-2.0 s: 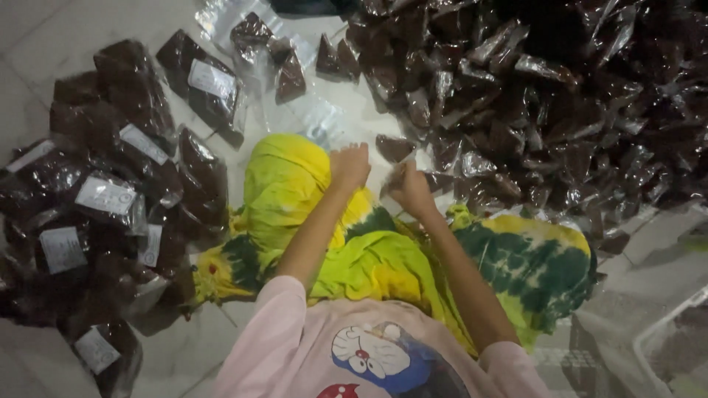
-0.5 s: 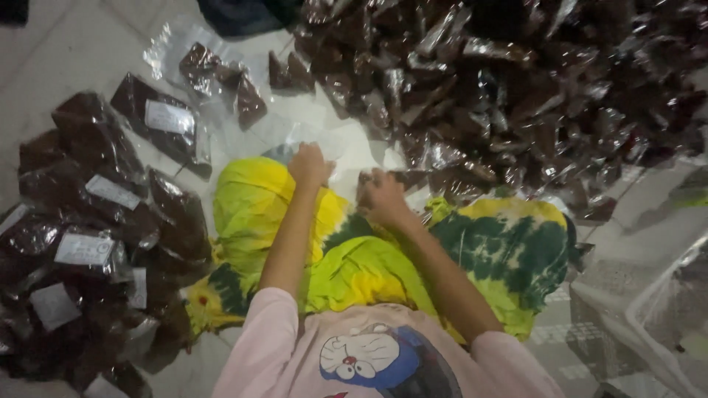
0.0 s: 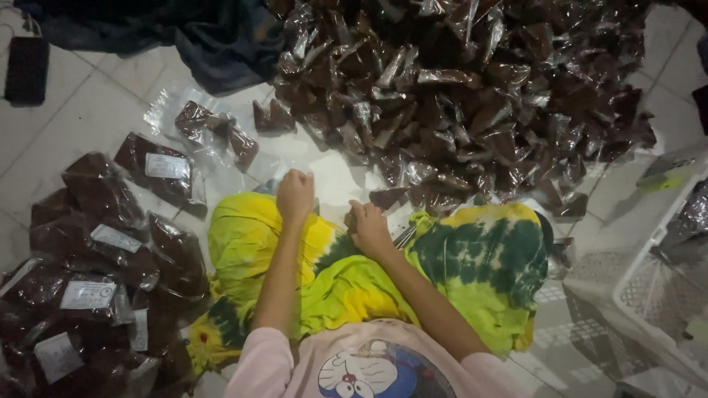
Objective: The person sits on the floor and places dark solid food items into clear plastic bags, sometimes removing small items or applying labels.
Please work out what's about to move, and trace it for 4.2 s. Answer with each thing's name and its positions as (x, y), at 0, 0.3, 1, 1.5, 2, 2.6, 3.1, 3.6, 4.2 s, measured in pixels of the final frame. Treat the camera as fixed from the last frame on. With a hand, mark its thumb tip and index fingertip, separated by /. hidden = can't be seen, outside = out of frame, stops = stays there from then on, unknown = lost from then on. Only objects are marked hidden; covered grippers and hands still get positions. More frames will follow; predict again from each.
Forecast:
wrapped brown triangular sweet: (352, 219) (355, 197) (348, 216) stops
wrapped brown triangular sweet: hidden hidden hidden (410, 189) (358, 238) (363, 246) (355, 244) (344, 247) (329, 250)
left hand: (308, 175)/(304, 182) (318, 186)/(313, 193) (331, 194)/(318, 205) (353, 199)/(327, 173) (373, 248)/(365, 249) (353, 231)/(358, 224) (367, 238)/(356, 223) (362, 245)/(347, 231) (326, 227)/(323, 232)
right hand: (355, 235)/(352, 201) (347, 212)/(358, 177) (394, 159)/(406, 142) (404, 172)/(412, 169) (360, 235)/(366, 210) (374, 234)/(373, 234) (378, 265)/(378, 244) (373, 255)/(373, 246) (419, 220)/(418, 226)

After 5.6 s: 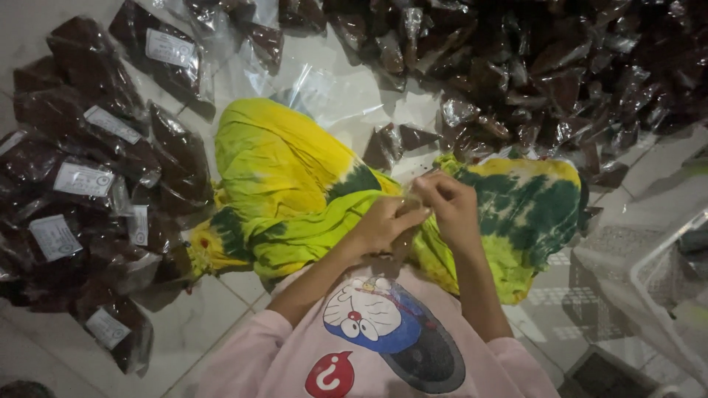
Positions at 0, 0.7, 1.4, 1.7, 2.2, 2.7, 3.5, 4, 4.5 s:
small metal stapler: hidden (426, 174) (426, 174) (435, 153) (408, 156) (455, 149) (420, 178) (412, 190) (449, 158)
wrapped brown triangular sweet: (396, 234) (390, 220) (389, 223) (396, 219) (398, 221) (401, 226) (403, 222) (386, 217) (371, 158)
left hand: (431, 212)/(415, 223) (401, 192)/(401, 196) (396, 207)/(392, 204) (403, 201)/(397, 199) (403, 198)/(398, 195) (413, 197)/(406, 194) (413, 200)/(404, 198) (400, 189)/(397, 181) (362, 142)/(363, 128)
right hand: (419, 180)/(417, 194) (408, 185)/(413, 180) (424, 165)/(432, 172) (415, 171)/(428, 152) (413, 155)/(414, 152) (459, 144)/(458, 145) (448, 153)/(422, 186) (397, 205)/(401, 191) (432, 158)/(442, 160)

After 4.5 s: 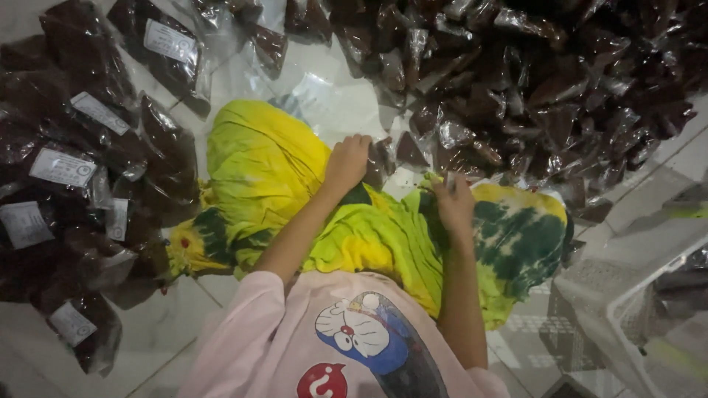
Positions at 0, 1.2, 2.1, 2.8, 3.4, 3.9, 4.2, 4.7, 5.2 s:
small metal stapler: (450, 182) (431, 157) (440, 172) stops
clear plastic bag: (337, 116) (337, 103) (345, 111) (338, 108) (351, 102) (354, 108) (353, 111) (343, 113) (343, 113)
wrapped brown triangular sweet: (372, 174) (371, 169) (353, 165) hidden hidden hidden hidden hidden hidden
wrapped brown triangular sweet: (410, 150) (410, 150) (410, 150) (410, 150) (410, 150) (410, 150) (414, 137) (421, 149) (427, 162)
left hand: (363, 156)/(366, 143) (353, 121)/(348, 116) (362, 110)/(344, 117) (354, 148)/(353, 132) (366, 142)/(365, 139) (374, 159)/(371, 155) (392, 151)/(383, 143) (412, 94)/(400, 81) (427, 140)/(429, 118)
right hand: (433, 180)/(442, 182) (419, 165)/(417, 161) (344, 177)/(362, 159) (410, 161)/(432, 137) (363, 176)/(361, 145) (372, 137)/(381, 136) (395, 145)/(399, 142) (404, 158)/(420, 149) (428, 169)/(430, 159)

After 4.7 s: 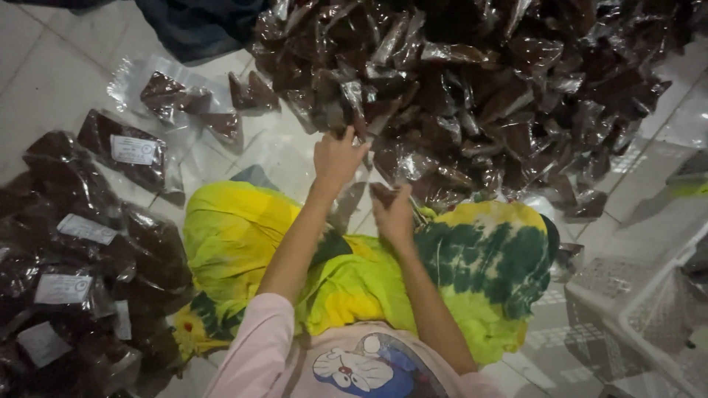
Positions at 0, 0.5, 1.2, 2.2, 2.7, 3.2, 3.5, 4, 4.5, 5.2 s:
clear plastic bag: (310, 182) (310, 182) (310, 182) (310, 182) (310, 182) (297, 184) (300, 191) (305, 195) (292, 195) (291, 195)
wrapped brown triangular sweet: hidden hidden (386, 164) (365, 228) (361, 201) (376, 201) (364, 213) (352, 215) (344, 213) hidden
left hand: (364, 145)/(351, 134) (389, 185)/(387, 162) (416, 179)/(394, 157) (368, 220)/(378, 229) (356, 211)/(351, 203) (350, 210)/(328, 176) (344, 201)/(342, 181) (367, 230)/(358, 195) (336, 211)/(332, 184) (332, 193)/(324, 168)
right hand: (372, 205)/(386, 193) (399, 209)/(399, 199) (368, 214)/(372, 204) (414, 192)/(402, 185) (402, 196)/(395, 184) (380, 217)/(383, 191) (360, 223)/(370, 198) (349, 220)/(360, 203) (346, 210)/(342, 202) (345, 207)/(348, 202)

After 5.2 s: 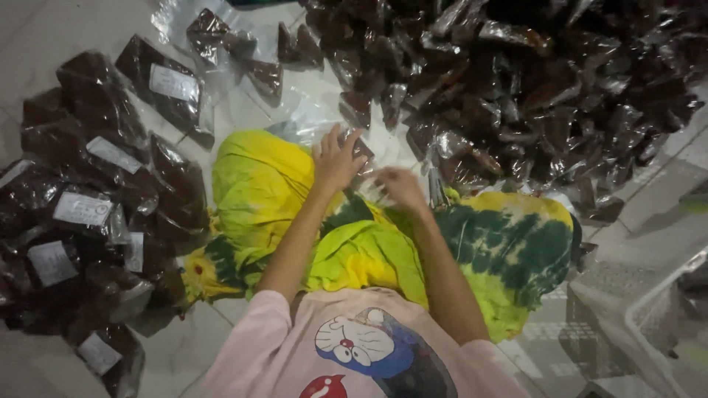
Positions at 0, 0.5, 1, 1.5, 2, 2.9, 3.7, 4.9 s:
wrapped brown triangular sweet: hidden (393, 153) (427, 162) (403, 160) (371, 179) (375, 182) hidden hidden
wrapped brown triangular sweet: (355, 108) (355, 108) (355, 108) (355, 108) (355, 108) (355, 108) (381, 116) hidden
wrapped brown triangular sweet: hidden hidden hidden hidden hidden hidden (423, 154) (395, 191)
left hand: (364, 158)/(359, 132) (392, 122)/(381, 98) (367, 117)/(377, 103) (382, 183)/(380, 154) (366, 165)/(364, 164) (377, 164)/(370, 153) (377, 118)/(375, 119) (377, 172)/(366, 136)
right hand: (375, 173)/(377, 171) (384, 160)/(405, 140) (425, 159)/(429, 164) (397, 171)/(421, 137) (366, 194)/(360, 166) (375, 171)/(375, 167) (429, 149)/(444, 142) (395, 197)/(399, 174)

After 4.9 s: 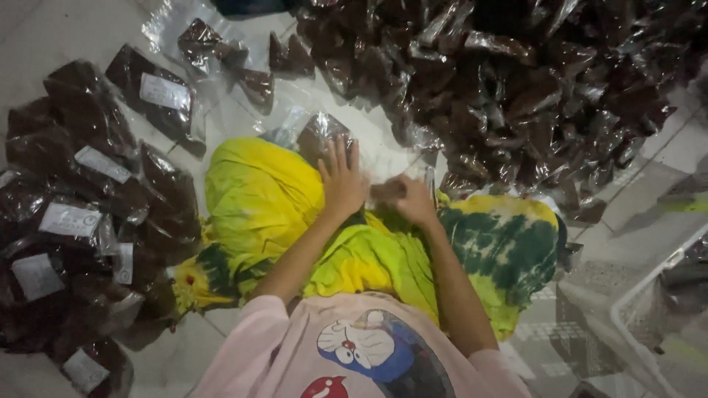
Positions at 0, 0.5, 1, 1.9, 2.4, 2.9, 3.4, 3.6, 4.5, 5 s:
clear plastic bag: (326, 142) (331, 139) (333, 119) (338, 128) (336, 132) (329, 121) (324, 122) (325, 124) (337, 143) (335, 138)
white printed paper label: hidden hidden hidden hidden hidden (482, 164) (486, 168) (476, 158) (350, 152) (352, 149)
wrapped brown triangular sweet: (386, 193) (383, 167) hidden hidden hidden hidden hidden hidden hidden hidden
left hand: (368, 175)/(356, 139) (376, 190)/(380, 157) (349, 165)/(350, 151) (375, 175)/(379, 150) (371, 173)/(376, 152) (361, 161)/(368, 140) (359, 159)/(365, 138) (357, 171)/(361, 155) (374, 176)/(368, 171) (363, 161)/(359, 137)
right hand: (387, 200)/(391, 176) (382, 180)/(387, 154) (371, 182)/(368, 175) (493, 176)/(497, 174) (502, 179)/(504, 174) (505, 173)/(500, 167) (521, 173)/(523, 166) (493, 171)/(495, 165) (362, 169)/(366, 177) (415, 140)/(430, 126)

